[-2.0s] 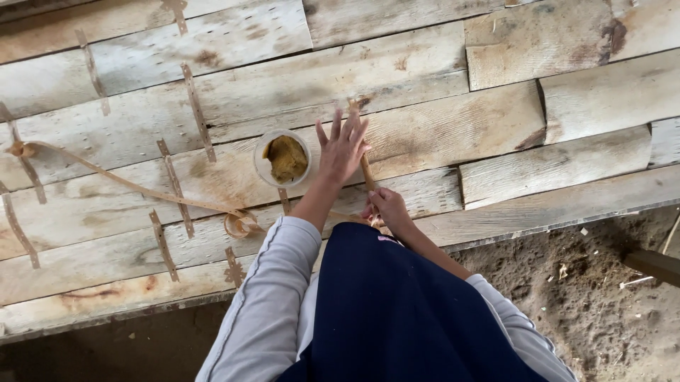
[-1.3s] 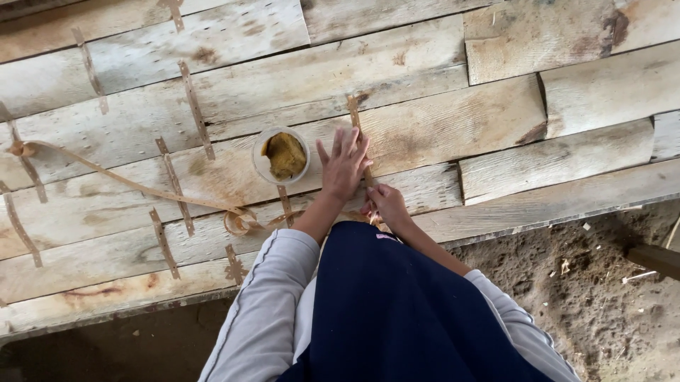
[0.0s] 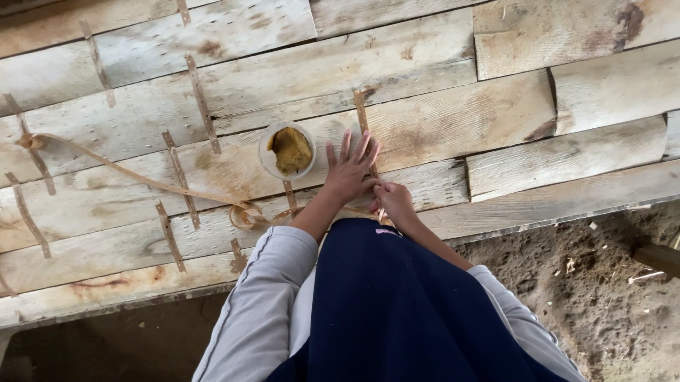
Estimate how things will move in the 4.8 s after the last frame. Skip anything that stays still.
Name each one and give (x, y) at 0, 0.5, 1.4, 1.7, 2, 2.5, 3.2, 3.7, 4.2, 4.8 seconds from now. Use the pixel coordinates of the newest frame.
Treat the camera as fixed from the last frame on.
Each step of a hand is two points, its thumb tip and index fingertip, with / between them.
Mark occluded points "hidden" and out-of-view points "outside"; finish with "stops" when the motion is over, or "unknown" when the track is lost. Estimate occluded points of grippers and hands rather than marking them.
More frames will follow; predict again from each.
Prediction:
long brown perforated paper tape strip: (248, 214) (253, 214) (245, 213) (246, 214) (247, 219) (249, 227) (238, 226) (231, 205) (231, 203) (222, 197)
left hand: (380, 183)/(378, 145) (376, 185)/(373, 142) (375, 182)/(371, 142) (369, 181)/(371, 140) (369, 189)/(370, 159) (361, 182)/(352, 135) (266, 191)/(276, 197) (259, 178)/(267, 188) (259, 176)/(266, 180) (263, 173)/(270, 182)
right hand: (372, 189)/(371, 199) (387, 142)/(399, 140) (343, 80)/(383, 43) (357, 129)/(386, 85) (362, 159)/(385, 113) (356, 185)/(368, 159) (357, 125)/(351, 110) (358, 97)/(371, 82) (277, 186)/(273, 160) (335, 123)/(325, 106)

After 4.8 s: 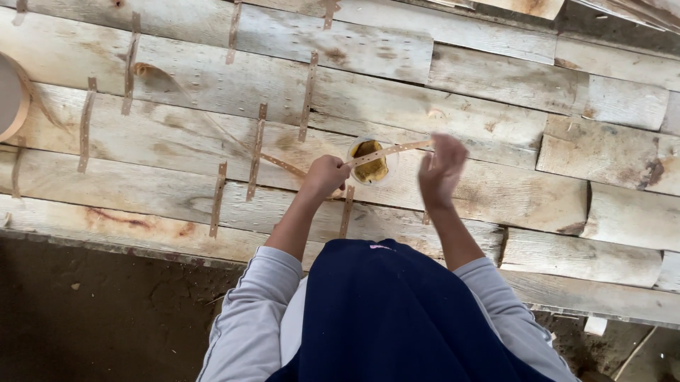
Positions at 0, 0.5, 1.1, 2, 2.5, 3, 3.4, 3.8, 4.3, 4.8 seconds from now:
long brown perforated paper tape strip: (302, 175) (299, 171) (243, 135) (337, 176) (373, 180) (409, 152) (412, 144) stops
left hand: (351, 169)/(349, 179) (343, 168)/(345, 174) (291, 140)/(306, 143) (425, 107)/(436, 106) (436, 50)/(433, 50) (428, 34)/(428, 33) (432, 33)/(430, 33) (432, 31)/(431, 26) (434, 26)/(430, 26) (436, 35)/(439, 26)
right hand: (429, 151)/(432, 134) (361, 191)/(360, 161) (352, 185)/(355, 154) (450, 145)/(451, 136) (438, 112)/(433, 114) (433, 88)/(428, 91) (430, 90)/(425, 94) (429, 90)/(425, 93) (426, 94)/(422, 97) (428, 88)/(421, 95)

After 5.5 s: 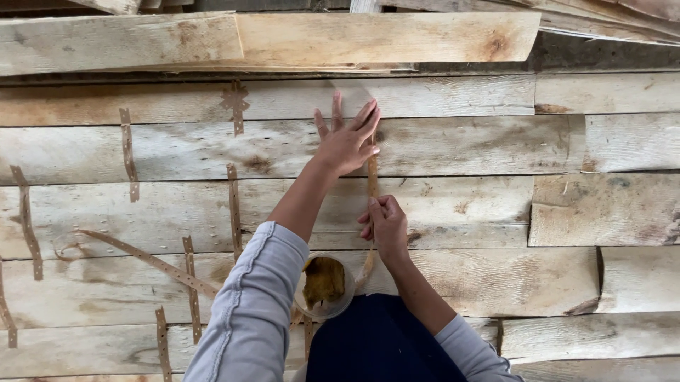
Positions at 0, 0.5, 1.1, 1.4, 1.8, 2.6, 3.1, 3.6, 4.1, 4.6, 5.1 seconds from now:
long brown perforated paper tape strip: (367, 270) (367, 268) (367, 267) (367, 266) (367, 261) (357, 251) (356, 248) (358, 251) (353, 298) (309, 351) outside
clear plastic tub with yellow sponge: (324, 284) (324, 284) (324, 284) (324, 284) (324, 284) (324, 284) (324, 284) (324, 284) (324, 284) (322, 279) (470, 298)
left hand: (377, 147)/(380, 113) (376, 155)/(381, 134) (380, 168)/(386, 148) (382, 180)/(385, 151) (378, 189)/(385, 150) (381, 191)/(370, 134) (379, 190)/(372, 134) (382, 193)/(369, 130) (384, 206)/(377, 139) (297, 277)/(297, 262) (462, 293)/(459, 272)
right hand: (374, 198)/(369, 205) (373, 198)/(369, 205) (373, 197)/(370, 205) (373, 197)/(370, 205) (374, 195)/(369, 202) (365, 115)/(410, 93) (362, 108)/(418, 76) (366, 123)/(412, 93) (363, 190)/(398, 154) (390, 279)/(391, 272) outside

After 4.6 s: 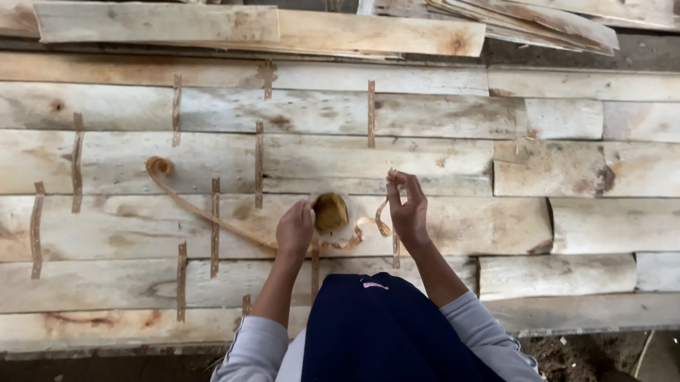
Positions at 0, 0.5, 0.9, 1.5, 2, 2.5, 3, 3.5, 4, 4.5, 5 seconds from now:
long brown perforated paper tape strip: (324, 245) (341, 277) (379, 255) (407, 269) (399, 264) (393, 262) (381, 253) (433, 290) (511, 280) (536, 235) (499, 180)
clear plastic tub with yellow sponge: (329, 213) (448, 221) (466, 220) stops
left hand: (310, 206)/(308, 201) (443, 210)/(440, 202) (505, 236)/(490, 226) (467, 255)/(465, 265) (462, 240)/(462, 252) (463, 238)/(466, 246) (510, 253)/(521, 276) (536, 294)/(539, 275) (532, 214)/(516, 205) (536, 137)/(527, 133) (499, 74)/(490, 76)
right hand: (388, 183)/(389, 173) (427, 272)/(426, 265) (546, 249)/(547, 226) (559, 194)/(562, 175) (554, 181)/(574, 164) (463, 252)/(455, 223) (463, 251)/(454, 223) (535, 213)/(524, 193) (560, 254)/(557, 234) (553, 192)/(545, 192) (509, 122)/(500, 125)

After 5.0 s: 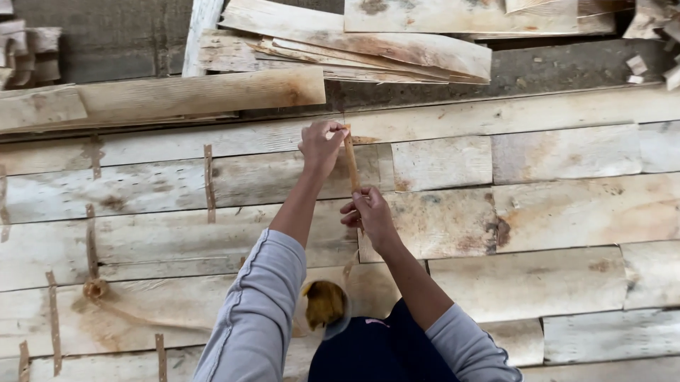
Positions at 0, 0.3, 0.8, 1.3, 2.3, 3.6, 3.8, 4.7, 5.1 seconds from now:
long brown perforated paper tape strip: (353, 260) (344, 253) (340, 254) (340, 258) (337, 255) (348, 247) (349, 250) (337, 273) outside
left hand: (349, 131)/(345, 131) (342, 123)/(337, 123) (337, 124)/(342, 119) (344, 135)/(347, 122) (354, 156)/(348, 123) (352, 159)/(334, 112) (356, 157)/(334, 111) (359, 196)/(359, 169) (328, 357)/(337, 309)
right hand: (356, 193)/(354, 192) (350, 178)/(349, 178) (348, 173)/(345, 178) (347, 177)/(344, 186) (346, 178)/(343, 186) (334, 113)/(374, 101) (335, 110)/(375, 90) (361, 180)/(363, 170) (328, 337)/(329, 314)

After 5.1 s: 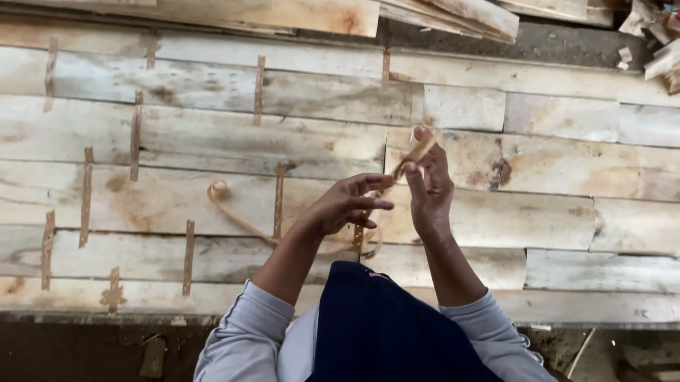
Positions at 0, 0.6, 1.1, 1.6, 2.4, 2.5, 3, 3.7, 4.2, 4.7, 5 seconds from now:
long brown perforated paper tape strip: (357, 242) (304, 258) (315, 249) (323, 177) (427, 223) (427, 212) (426, 179) stops
left hand: (385, 205)/(388, 180) (324, 225)/(329, 238) (333, 223)/(333, 234) (283, 219)/(307, 216) (422, 128)/(425, 126) (426, 112)/(428, 112) (425, 74)/(422, 76) (426, 79)/(429, 72) (426, 96)/(426, 75) (429, 106)/(429, 93) (429, 118)/(426, 98)
right hand: (408, 159)/(407, 147) (437, 172)/(454, 174) (337, 239)/(332, 211) (350, 226)/(353, 189) (439, 166)/(434, 172) (442, 159)/(436, 165) (431, 132)/(426, 136) (432, 128)/(424, 134) (427, 130)/(422, 135) stops

